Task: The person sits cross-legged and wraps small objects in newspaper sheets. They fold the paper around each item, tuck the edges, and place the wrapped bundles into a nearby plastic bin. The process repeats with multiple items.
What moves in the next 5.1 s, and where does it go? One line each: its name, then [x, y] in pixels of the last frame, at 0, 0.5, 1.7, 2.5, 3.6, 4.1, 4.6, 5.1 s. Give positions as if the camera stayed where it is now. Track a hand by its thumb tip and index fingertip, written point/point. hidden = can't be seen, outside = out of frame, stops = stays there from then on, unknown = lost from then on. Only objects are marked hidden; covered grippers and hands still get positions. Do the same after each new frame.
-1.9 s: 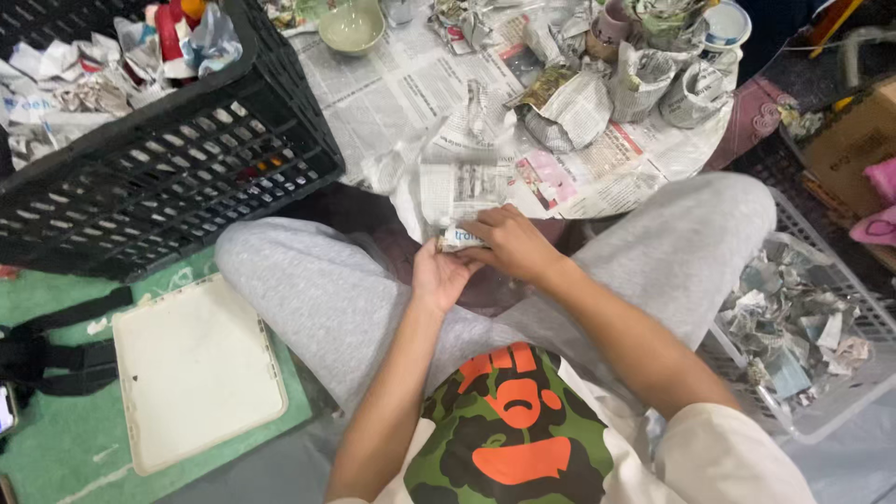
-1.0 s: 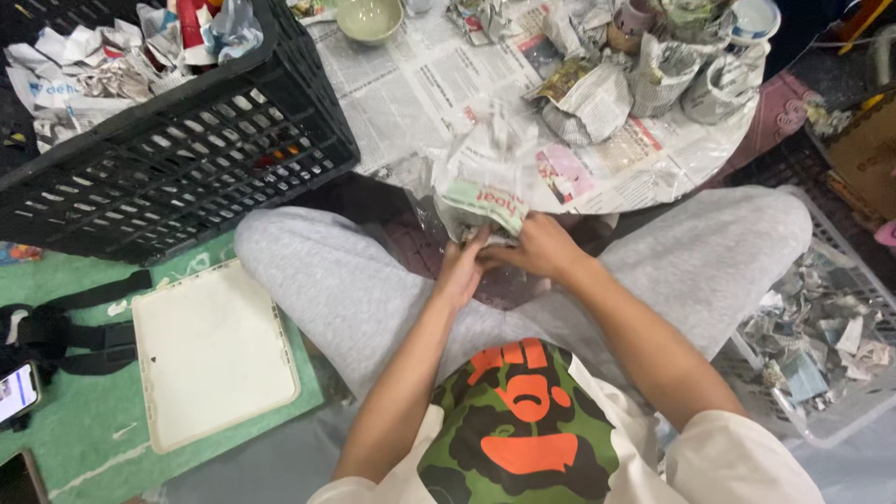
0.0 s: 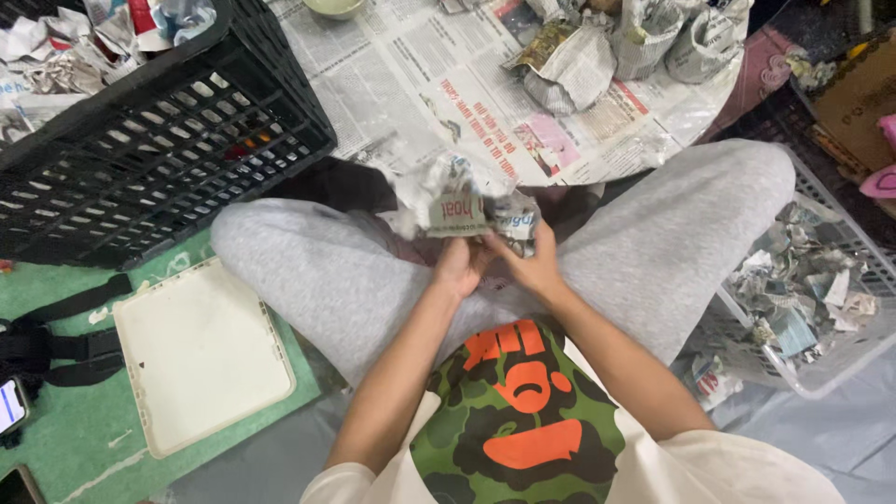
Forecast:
small item wrapped in newspaper: [473, 210] [484, 210] [501, 207] [484, 220] [494, 216] [498, 229] [493, 240] [482, 234]
left hand: [472, 218]/[488, 218] [478, 218]/[478, 206] [485, 239]/[488, 221] [485, 237]/[465, 203] [485, 245]/[489, 223] [473, 241]/[485, 232] [472, 236]/[479, 229] [452, 230]/[467, 229]
right hand: [488, 237]/[501, 214] [515, 216]/[518, 208] [526, 215]/[522, 208] [513, 216]/[504, 211] [526, 218]/[517, 207] [532, 218]/[515, 211] [523, 223]/[508, 217] [507, 238]/[508, 206]

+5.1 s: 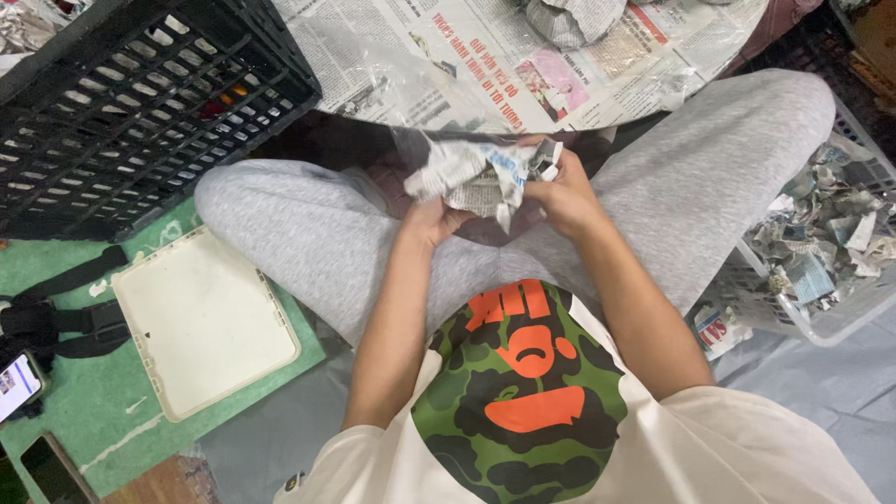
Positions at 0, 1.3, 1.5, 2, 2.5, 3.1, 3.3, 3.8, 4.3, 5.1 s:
small item wrapped in newspaper: [484, 176] [481, 177] [477, 183] [496, 184] [494, 200] [491, 208] [485, 204] [509, 221] [503, 207] [482, 186]
left hand: [451, 169]/[468, 166] [458, 181]/[461, 160] [462, 180]/[469, 167] [500, 207]/[498, 184] [470, 183]/[487, 182] [496, 241]/[499, 217] [503, 228]/[500, 206] [532, 246]/[512, 247] [524, 224]/[517, 210] [507, 199]/[501, 192]
right hand: [514, 187]/[517, 147] [486, 204]/[482, 162] [488, 206]/[477, 165] [509, 188]/[514, 180] [486, 222]/[489, 188] [484, 210]/[495, 199] [481, 213]/[481, 199] [497, 203]/[500, 203] [486, 176]/[507, 200] [503, 175]/[490, 155]

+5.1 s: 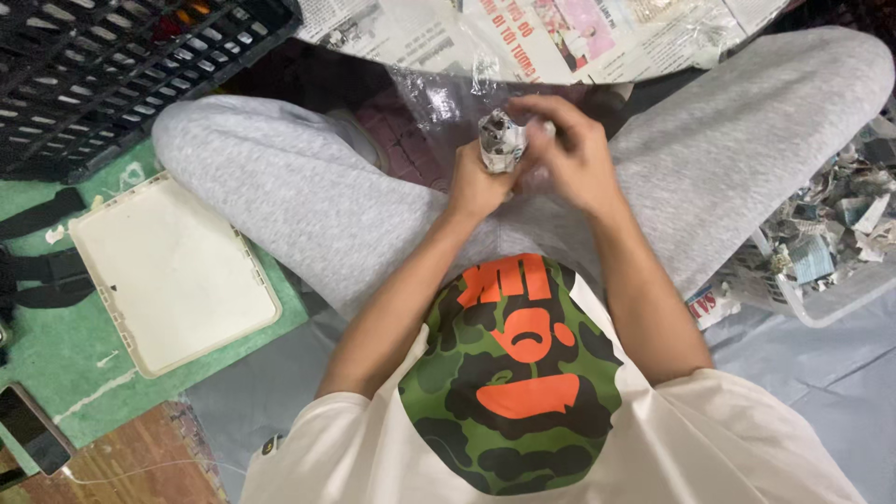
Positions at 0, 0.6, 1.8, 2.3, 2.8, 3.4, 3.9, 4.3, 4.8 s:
white plastic basket of paper scraps: [826, 217] [826, 217] [826, 217] [826, 217] [826, 217] [826, 217] [826, 217] [826, 217] outside
left hand: [528, 159]/[521, 150] [515, 168]/[519, 163] [517, 116]/[519, 63] [507, 117]/[509, 76] [539, 104]/[545, 77] [644, 257]/[687, 240] [629, 254]/[664, 236] [632, 250]/[666, 234] [635, 253]/[673, 238]
right hand: [531, 131]/[516, 107] [505, 171]/[492, 146] unknown

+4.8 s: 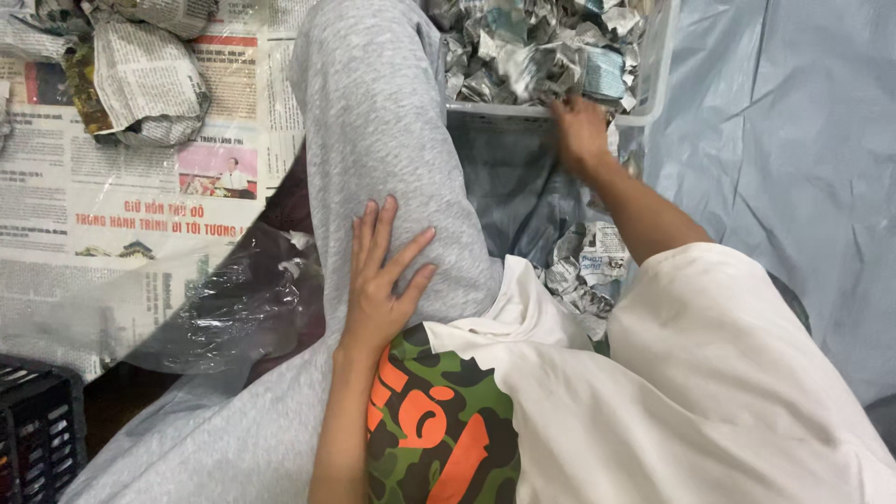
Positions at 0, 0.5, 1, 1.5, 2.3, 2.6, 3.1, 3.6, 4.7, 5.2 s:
white plastic basket of paper scraps: [549, 49] [555, 98] [571, 110] [549, 131] [585, 102] stops
Sài Gòn newspaper sheet: hidden hidden hidden hidden [606, 82] [622, 76] [591, 94] [567, 104] [235, 357] [243, 357]
left hand: [434, 267]/[433, 234] [424, 258]/[421, 224] [424, 264]/[420, 231] [419, 256]/[414, 223] [423, 259]/[418, 226] [424, 260]/[416, 228] [458, 213]/[453, 194] [544, 106]/[529, 101] [231, 413]/[208, 344] [201, 399]/[201, 349]
right hand: [548, 132]/[552, 101] [556, 172]/[548, 157] [606, 104]/[600, 92] [571, 182]/[573, 171] [609, 117]/[617, 94] [630, 88]/[647, 59] [638, 98]/[650, 63] [655, 95]/[686, 62] [213, 321]/[203, 300] [244, 282]/[251, 295]

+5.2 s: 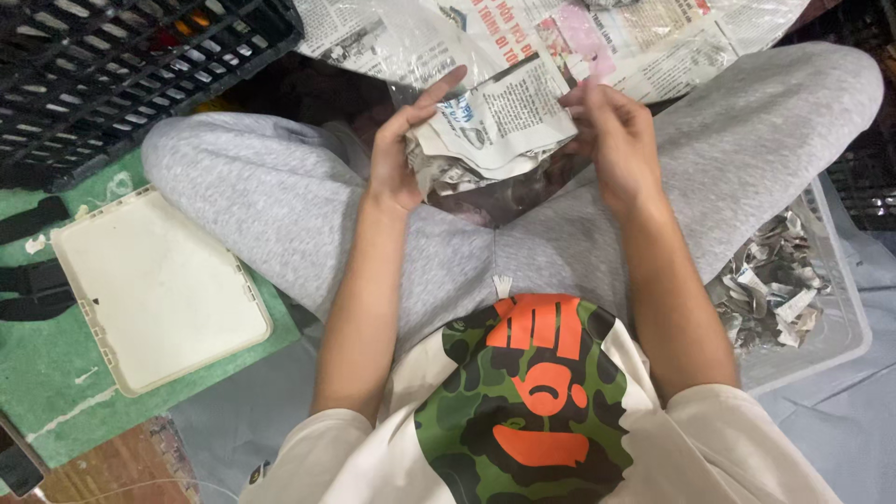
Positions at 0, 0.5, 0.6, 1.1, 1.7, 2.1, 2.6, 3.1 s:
Sài Gòn newspaper sheet: [490, 129] [503, 159] [517, 134] [498, 93] [435, 91] [491, 87] [546, 151] [491, 84]
left hand: [427, 110]/[468, 74] [413, 83]/[484, 109] [409, 90]/[475, 112] [450, 109]/[456, 110] [440, 110]/[448, 89] [433, 122]/[434, 93] [435, 122]/[447, 127] outside
right hand: [589, 88]/[568, 100] [559, 121]/[553, 93] [574, 101]/[567, 86] [543, 137]/[575, 64] [483, 160]/[480, 121] [623, 57]/[624, 48] [705, 61]/[665, 26] [696, 27]/outside

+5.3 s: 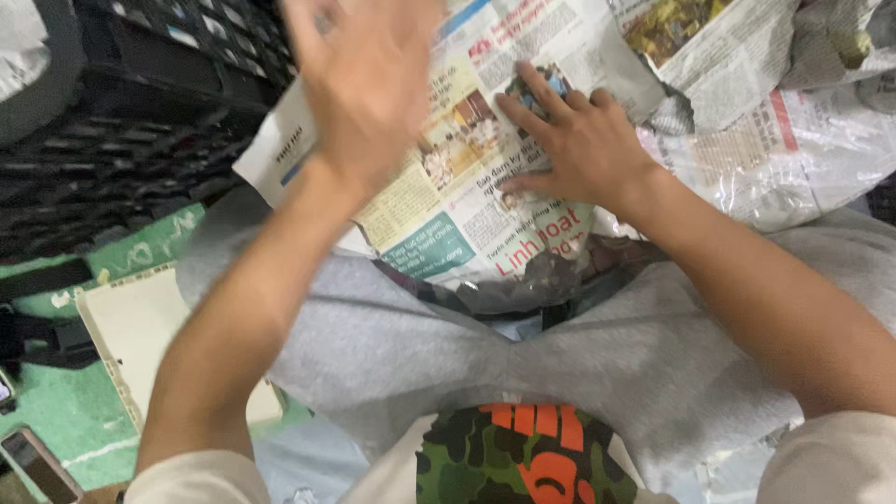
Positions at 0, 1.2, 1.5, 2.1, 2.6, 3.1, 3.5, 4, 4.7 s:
Sài Gòn newspaper sheet: [455, 147] [414, 147] [409, 147] [411, 153] [407, 144] [415, 136] [395, 136] [395, 141] [419, 166]
pale green ceramic bowl: hidden [450, 115] [450, 111] [461, 115] [458, 108] [461, 101] hidden hidden [457, 147]
right hand: [512, 190]/[504, 96] [513, 196]/[514, 155] [493, 226]/[501, 150] [557, 184]/[517, 166] [522, 187]/[516, 168] [509, 175]/[516, 156] [512, 173]/[514, 152] [499, 214]/[483, 177] [532, 196]/[507, 179]

